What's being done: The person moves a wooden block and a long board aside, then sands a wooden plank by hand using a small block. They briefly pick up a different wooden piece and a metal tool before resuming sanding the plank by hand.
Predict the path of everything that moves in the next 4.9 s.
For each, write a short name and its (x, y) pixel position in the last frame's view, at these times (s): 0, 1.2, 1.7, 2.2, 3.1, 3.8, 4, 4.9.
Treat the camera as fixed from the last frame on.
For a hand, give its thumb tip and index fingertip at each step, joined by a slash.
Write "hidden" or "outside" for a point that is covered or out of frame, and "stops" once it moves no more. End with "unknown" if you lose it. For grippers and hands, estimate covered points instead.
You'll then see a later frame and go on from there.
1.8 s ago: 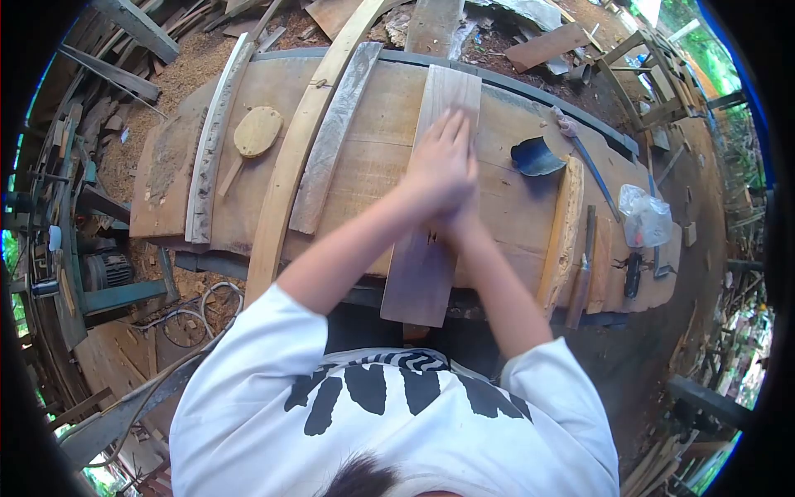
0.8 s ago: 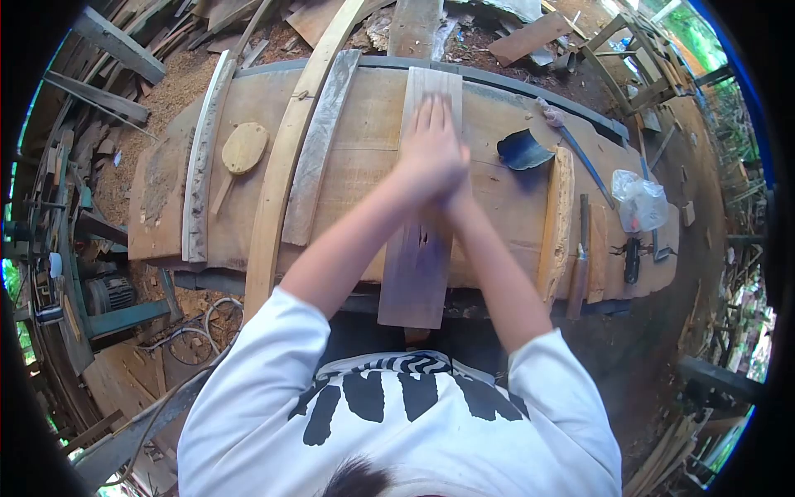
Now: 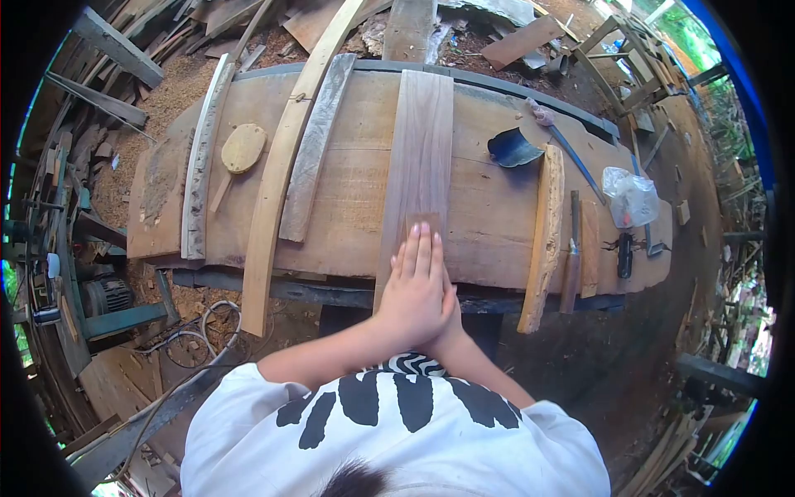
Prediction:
small brown sanding block: (422, 229) (426, 99) (426, 199) (430, 74) (426, 91) (420, 225) (421, 136) (422, 184)
left hand: (449, 283)/(435, 231) (448, 134)/(432, 99) (450, 253)/(433, 201) (458, 106)/(440, 71) (449, 124)/(432, 90) (440, 279)/(425, 227) (447, 181)/(427, 137) (443, 236)/(426, 184)
right hand: (401, 277)/(410, 233) (398, 176)/(401, 137) (389, 270)/(397, 223) (407, 123)/(413, 93) (399, 145)/(403, 109) (404, 264)/(404, 231) (393, 198)/(399, 153) (385, 245)/(390, 199)

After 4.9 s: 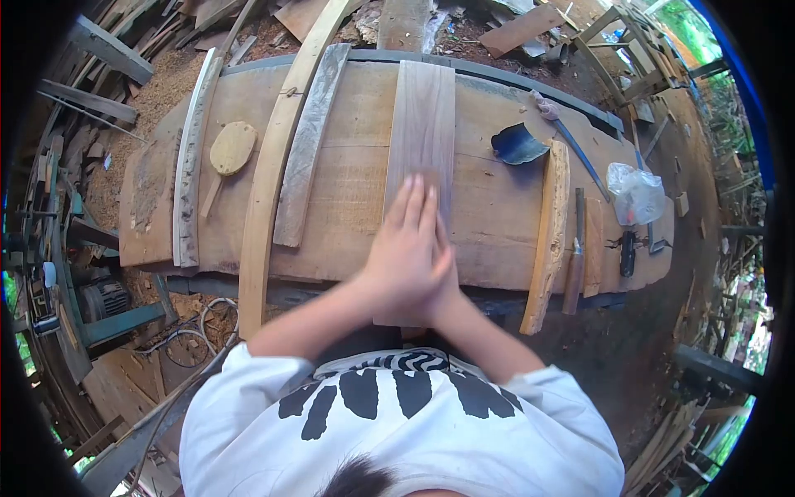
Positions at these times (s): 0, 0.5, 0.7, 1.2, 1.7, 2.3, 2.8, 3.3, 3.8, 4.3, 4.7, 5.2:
small brown sanding block: (424, 186) (440, 80) (431, 206) (430, 51) (420, 205) (433, 45) (414, 245) (417, 221) (419, 197) (414, 216) (411, 230) (421, 173)
left hand: (446, 242)/(428, 186) (455, 118)/(442, 85) (449, 264)/(436, 213) (447, 76)/(431, 52) (433, 266)/(426, 216) (450, 62)/(434, 42) (433, 308)/(419, 254) (449, 88)/(441, 61) (443, 251)/(433, 200) (445, 121)/(434, 92) (432, 287)/(418, 235) (447, 96)/(431, 70)
right hand: (385, 250)/(390, 202) (406, 134)/(407, 94) (400, 276)/(404, 232) (399, 105)/(401, 66) (391, 277)/(392, 232) (401, 90)/(407, 56) (389, 305)/(391, 262) (414, 109)/(417, 87) (395, 269)/(396, 224) (405, 149)/(404, 116) (385, 304)/(388, 256) (408, 119)/(406, 92)

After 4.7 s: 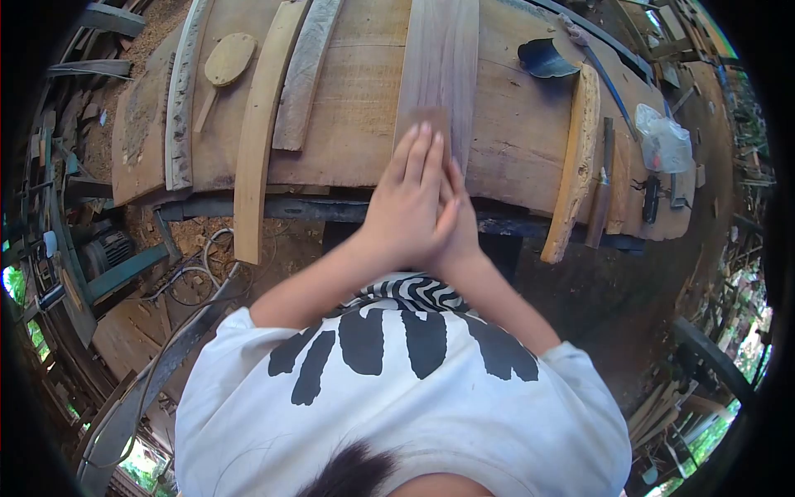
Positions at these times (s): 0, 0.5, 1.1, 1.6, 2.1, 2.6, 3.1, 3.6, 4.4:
small brown sanding block: (430, 125) (443, 68) (454, 16) (466, 27) (474, 1) (463, 52) outside (455, 74) hidden
left hand: (453, 190)/(438, 129) outside (469, 57)/(458, 17) (480, 75)/(467, 29) (491, 35)/outside (478, 109)/(466, 59) (487, 11)/outside (479, 131)/(458, 74) (457, 4)/outside
right hand: (398, 211)/(403, 155) (426, 20)/outside (422, 84)/(421, 45) (409, 75)/(416, 40) (427, 48)/(436, 16) unknown

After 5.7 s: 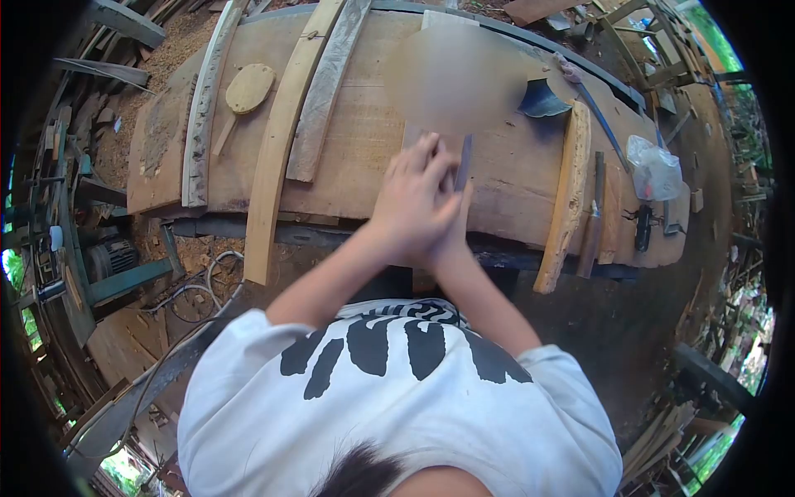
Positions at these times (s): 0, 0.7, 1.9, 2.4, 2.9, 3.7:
small brown sanding block: (451, 155) (457, 2) (462, 77) (462, 87) (462, 96) hidden
left hand: (456, 189)/(452, 154) (467, 24)/(462, 14) (461, 99)/(462, 79) (465, 48)/(467, 36) (460, 123)/(463, 99) (465, 29)/(467, 20)
right hand: (407, 188)/(419, 154) (423, 47)/(429, 21) (466, 99)/(446, 65) (419, 64)/(431, 32) (412, 128)/(415, 84) (421, 56)/(434, 16)

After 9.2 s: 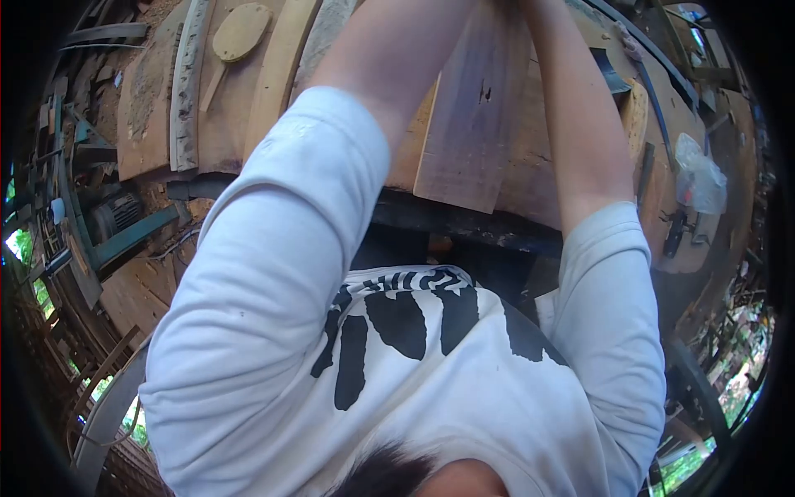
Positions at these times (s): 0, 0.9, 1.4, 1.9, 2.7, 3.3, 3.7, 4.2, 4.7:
small brown sanding block: hidden hidden (480, 155) hidden hidden (494, 140) (489, 150) (483, 161) hidden

